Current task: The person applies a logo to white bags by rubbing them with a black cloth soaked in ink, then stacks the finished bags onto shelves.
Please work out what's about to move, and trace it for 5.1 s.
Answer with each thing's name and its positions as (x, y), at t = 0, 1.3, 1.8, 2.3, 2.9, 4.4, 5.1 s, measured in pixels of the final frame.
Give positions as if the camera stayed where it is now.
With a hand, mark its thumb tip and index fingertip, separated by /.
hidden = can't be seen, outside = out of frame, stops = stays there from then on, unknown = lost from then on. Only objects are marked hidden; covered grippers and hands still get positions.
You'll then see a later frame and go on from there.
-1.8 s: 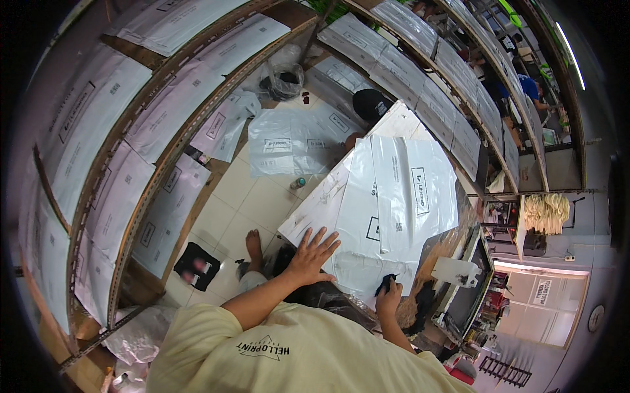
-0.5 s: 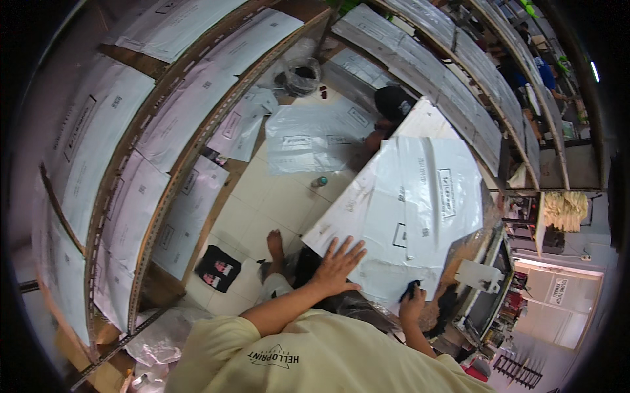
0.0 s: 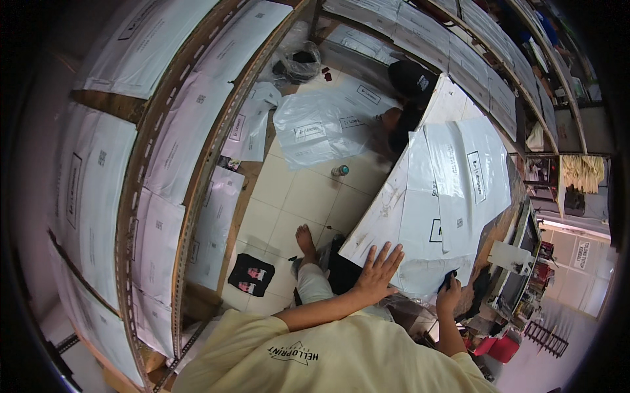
small black cloth wad: (449, 280) (447, 281) (441, 277) (456, 265) (532, 254) (500, 262) (484, 274)
translucent plastic jug: (510, 257) (510, 257) (510, 257) (510, 257) (507, 252) (482, 245) (459, 263)
left hand: (397, 293)/(401, 255) (388, 298)/(398, 259) (393, 291)/(395, 253) (390, 272)/(385, 247) (386, 261)/(381, 241) (399, 269)/(390, 243) unknown
right hand: (447, 286)/(452, 275) (445, 284)/(449, 277) (437, 285)/(445, 275) (453, 272)/(458, 263) (531, 261)/(539, 253) (501, 261)/(495, 254) (480, 272)/(473, 266)

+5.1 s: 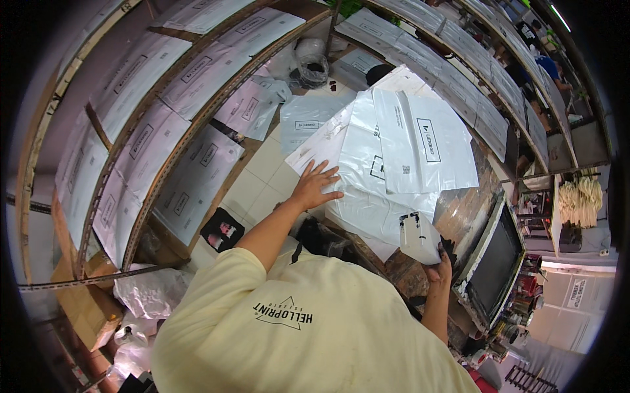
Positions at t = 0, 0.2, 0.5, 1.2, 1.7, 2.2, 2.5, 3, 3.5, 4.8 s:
small black cloth wad: (447, 248) (446, 249) (444, 249) (504, 219) (507, 218) (361, 206) (336, 192) (349, 195) (399, 223) (420, 225)
translucent plastic jug: (420, 239) (419, 241) (415, 239) (468, 230) (476, 226) stops
right hand: (441, 245)/(435, 239) (440, 246)/(434, 241) (439, 247)/(433, 242) (488, 223)/(510, 221) (503, 220)/(512, 220) (363, 214)/(367, 199) (340, 206)/(339, 189) (349, 210)/(347, 196) (395, 234)/(397, 219) (411, 237)/(418, 224)

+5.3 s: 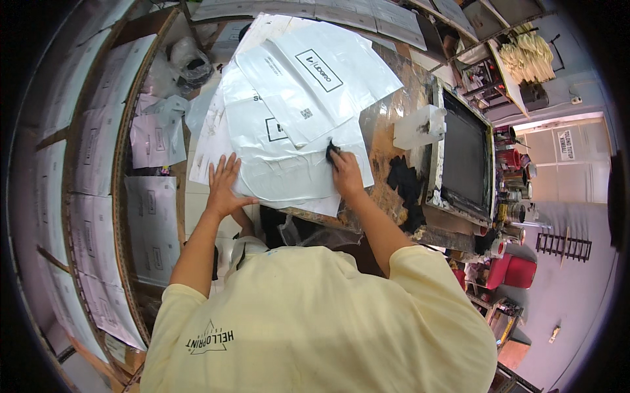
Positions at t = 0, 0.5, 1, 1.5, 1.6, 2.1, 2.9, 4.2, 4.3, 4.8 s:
small black cloth wad: (333, 152) (332, 147) (305, 154) (248, 172) (279, 161) (268, 175) (304, 158) (327, 183) (357, 173) (355, 159)
left hand: (256, 204)/(238, 159) (258, 204)/(238, 160) (259, 203)/(239, 160) (258, 202)/(239, 159) (259, 203)/(240, 159) (260, 204)/(239, 159) (260, 203)/(240, 159) (244, 181)/(239, 160) (243, 180)/(239, 158) (236, 175)/(233, 156)
right hand: (340, 165)/(337, 150) (332, 162)/(330, 149) (315, 166)/(311, 155) (267, 182)/(256, 173) (292, 174)/(284, 164) (285, 188)/(276, 179) (318, 172)/(309, 161) (337, 196)/(329, 184) (357, 184)/(353, 172) (347, 168)/(344, 159)

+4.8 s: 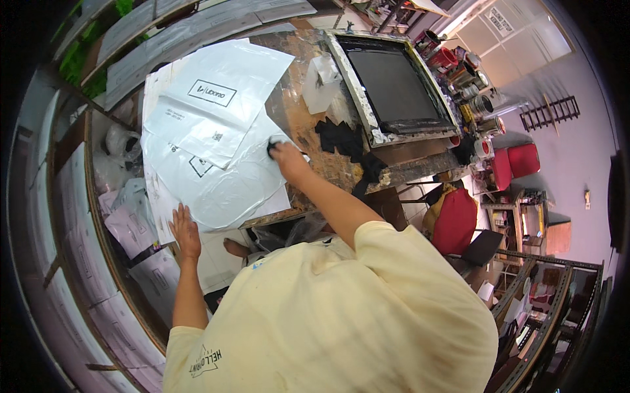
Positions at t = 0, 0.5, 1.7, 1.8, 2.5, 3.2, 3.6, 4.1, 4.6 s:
small black cloth wad: (274, 149) (363, 162) (371, 167) stops
ragged black cloth with strips: (339, 138) (339, 138) (264, 188) (268, 182) (218, 214) (233, 208) (238, 202) (196, 202) (246, 194)
right hand: (281, 159)/(274, 154) (356, 169)/(358, 159) (267, 213)/(251, 192) (278, 203)/(263, 180) (229, 243)/(212, 225) (242, 237)/(224, 213) (248, 230)/(231, 206) (213, 230)/(196, 216) (247, 225)/(240, 194)

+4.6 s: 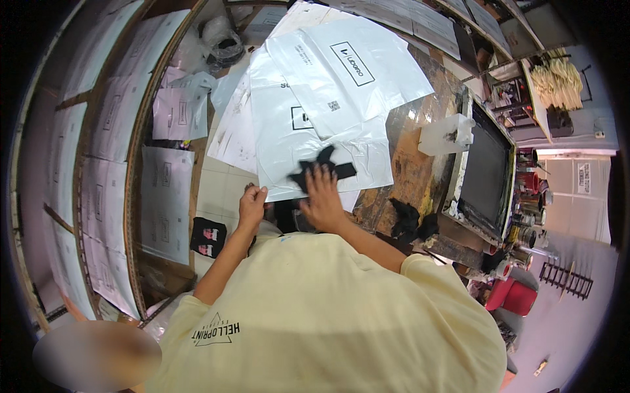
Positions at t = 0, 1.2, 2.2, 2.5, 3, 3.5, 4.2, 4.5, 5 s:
ragged black cloth with strips: (321, 171) (344, 176) (379, 151) (381, 152) (386, 142) (376, 191) (297, 188) (340, 187) (383, 171)
left hand: (265, 187)/(268, 193) (261, 187)/(263, 192) (258, 187)/(260, 192) (259, 188)/(261, 193) (259, 187)/(260, 192) (260, 187)/(263, 191) (269, 194)/(269, 189) (268, 194)/(267, 190) (258, 177)/(246, 171)
right hand: (301, 196)/(315, 166) (326, 195)/(339, 164) (353, 172)/(371, 150) (356, 169)/(374, 147) (362, 161)/(379, 140) (374, 207)/(371, 194) (308, 209)/(297, 196) (350, 206)/(340, 192) (388, 178)/(387, 167)

